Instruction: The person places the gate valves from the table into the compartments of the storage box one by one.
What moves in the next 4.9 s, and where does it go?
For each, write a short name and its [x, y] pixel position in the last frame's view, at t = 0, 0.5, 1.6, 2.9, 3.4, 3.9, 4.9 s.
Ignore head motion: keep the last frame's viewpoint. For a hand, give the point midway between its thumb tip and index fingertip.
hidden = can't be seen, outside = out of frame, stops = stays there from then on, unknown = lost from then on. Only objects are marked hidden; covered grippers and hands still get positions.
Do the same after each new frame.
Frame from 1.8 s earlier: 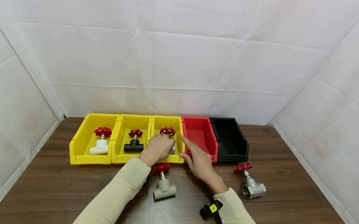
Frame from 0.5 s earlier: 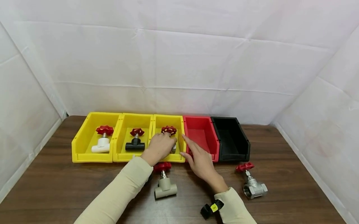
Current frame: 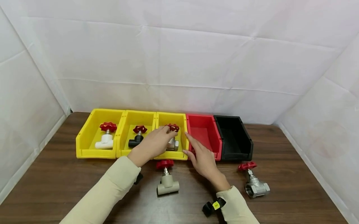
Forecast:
left hand: [176, 139] [165, 139] [162, 142] stops
right hand: [186, 142] [186, 142] [186, 142] [168, 171] [161, 184] [161, 188] [161, 189]

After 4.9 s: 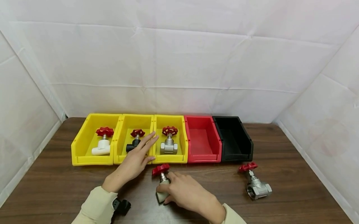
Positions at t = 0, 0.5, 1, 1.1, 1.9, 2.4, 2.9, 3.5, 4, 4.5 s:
beige plastic gate valve with red handwheel: [164, 183] [164, 183] [163, 182] [163, 182] [167, 168] [172, 161] [181, 153] [194, 143] [200, 141] [203, 139]
right hand: [161, 194] [162, 194] [161, 193] [161, 194] [165, 180] [171, 174] [179, 166] [190, 154] [196, 150] [198, 148]

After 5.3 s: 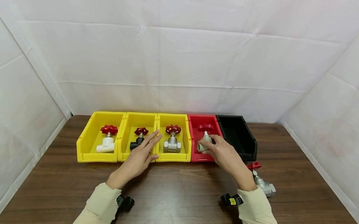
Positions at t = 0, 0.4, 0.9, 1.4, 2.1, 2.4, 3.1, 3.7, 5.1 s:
beige plastic gate valve with red handwheel: [206, 139] [206, 138] [205, 138] [205, 137] [203, 134] [202, 132] [200, 135] stops
right hand: [202, 147] [202, 147] [201, 147] [201, 146] [199, 141] [198, 139] [196, 141] stops

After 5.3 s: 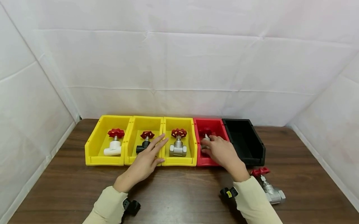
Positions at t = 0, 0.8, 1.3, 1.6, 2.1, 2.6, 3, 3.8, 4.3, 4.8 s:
right hand: [202, 146] [217, 157] [239, 169] [248, 172] [257, 180] [256, 186] [255, 188] [257, 193] stops

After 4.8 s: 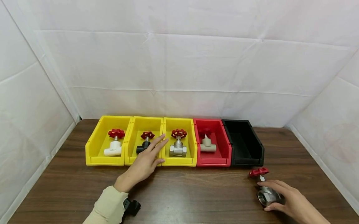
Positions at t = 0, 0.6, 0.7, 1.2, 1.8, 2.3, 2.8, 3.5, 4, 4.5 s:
large steel gate valve with red handwheel: [266, 189] [265, 188] [266, 188] [266, 188] [265, 188] [265, 187] [262, 186] [261, 183] [261, 176] [258, 169]
right hand: [259, 193] [259, 192] [259, 192] [259, 192] [259, 191] [258, 191] [256, 189] [256, 185] [255, 179] [253, 173]

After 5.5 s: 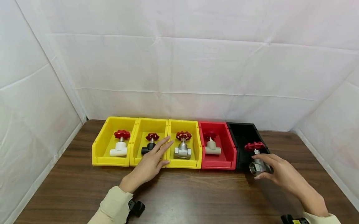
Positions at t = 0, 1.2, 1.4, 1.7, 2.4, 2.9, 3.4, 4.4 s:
large steel gate valve with red handwheel: [259, 161] [252, 151] [252, 149] [250, 148] [245, 147] [244, 147] stops
right hand: [254, 165] [247, 155] [247, 153] [245, 152] [241, 150] stops

